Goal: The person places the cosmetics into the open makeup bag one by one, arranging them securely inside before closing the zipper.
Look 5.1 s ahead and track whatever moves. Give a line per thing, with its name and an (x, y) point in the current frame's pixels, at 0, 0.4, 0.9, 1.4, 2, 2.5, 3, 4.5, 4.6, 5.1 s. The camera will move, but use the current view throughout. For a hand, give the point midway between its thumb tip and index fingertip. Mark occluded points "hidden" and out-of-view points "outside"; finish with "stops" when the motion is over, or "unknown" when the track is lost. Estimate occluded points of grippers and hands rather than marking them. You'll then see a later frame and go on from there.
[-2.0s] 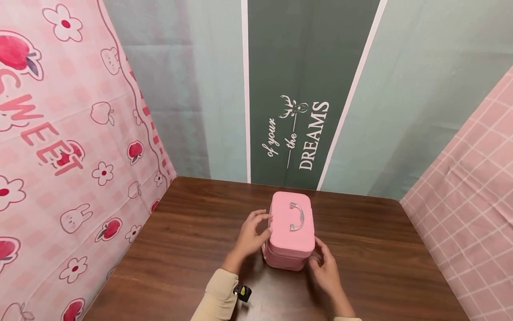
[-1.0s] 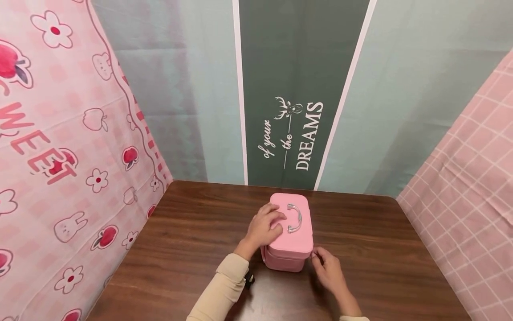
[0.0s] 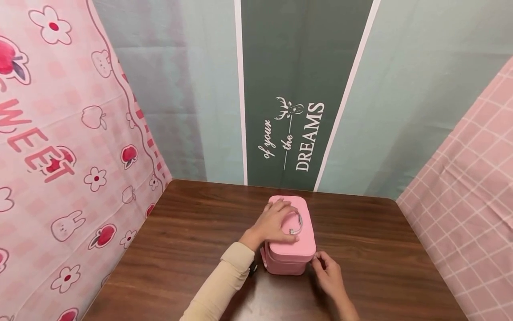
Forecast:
left hand: (303, 226) (307, 226) (305, 224) (303, 228) (302, 225) (300, 227) (295, 227) (292, 218) (292, 217) (290, 213)
right hand: (320, 263) (320, 264) (318, 268) (324, 268) (316, 274) (330, 262) (324, 261) (317, 273) stops

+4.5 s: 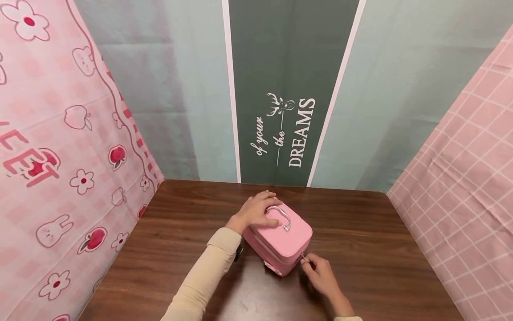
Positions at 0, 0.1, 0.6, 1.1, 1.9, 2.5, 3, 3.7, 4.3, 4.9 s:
left hand: (286, 215) (286, 213) (284, 210) (279, 208) (279, 224) (280, 227) (283, 227) (282, 230) (280, 235) (285, 236)
right hand: (311, 268) (311, 269) (313, 268) (320, 265) (318, 263) (320, 261) (315, 257) (313, 256) (313, 256) (307, 254)

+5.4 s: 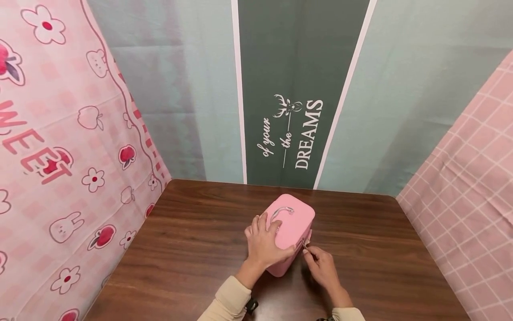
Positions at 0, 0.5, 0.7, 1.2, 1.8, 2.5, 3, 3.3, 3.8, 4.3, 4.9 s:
left hand: (292, 237) (281, 243) (281, 243) (286, 241) (294, 238) (289, 239) (292, 236) (298, 234) (299, 234) (288, 233) (293, 236)

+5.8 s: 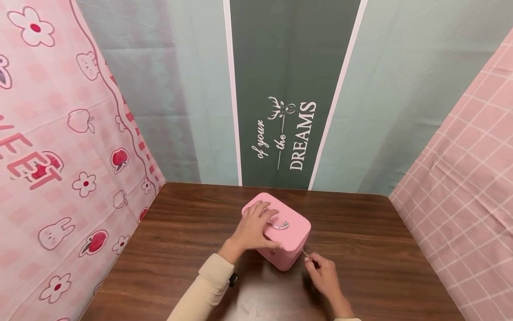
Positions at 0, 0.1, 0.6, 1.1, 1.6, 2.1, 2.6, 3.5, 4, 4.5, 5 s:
left hand: (285, 231) (283, 225) (283, 220) (286, 218) (286, 218) (286, 216) (285, 216) (284, 218) (271, 210) (256, 211) (255, 211)
right hand: (313, 266) (314, 265) (314, 267) (311, 267) (312, 267) (309, 263) (315, 265) (307, 259) (312, 253) (315, 231) (312, 231)

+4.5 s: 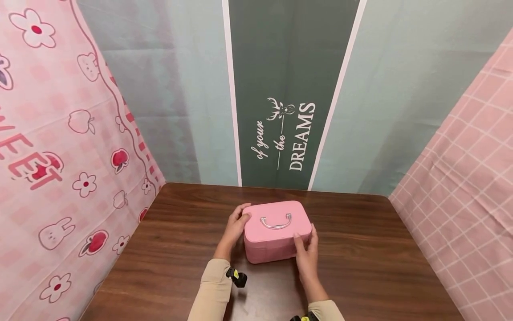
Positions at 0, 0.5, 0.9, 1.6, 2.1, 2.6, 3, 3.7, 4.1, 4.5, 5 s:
left hand: (255, 211) (254, 211) (254, 214) (258, 237) (258, 236) (261, 229) (261, 231) (272, 243) (269, 240) (260, 215) (261, 210)
right hand: (314, 232) (311, 232) (312, 231) (311, 217) (310, 221) (301, 241) (302, 235) (309, 226) (312, 229) (316, 243) (309, 245)

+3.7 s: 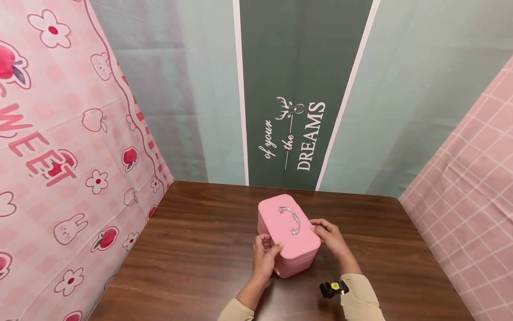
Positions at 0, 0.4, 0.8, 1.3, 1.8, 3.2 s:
left hand: (281, 243) (277, 240) (268, 214) (269, 210) (266, 220) (263, 225)
right hand: (317, 226) (321, 230) (324, 244) (317, 246) (328, 234) (325, 226)

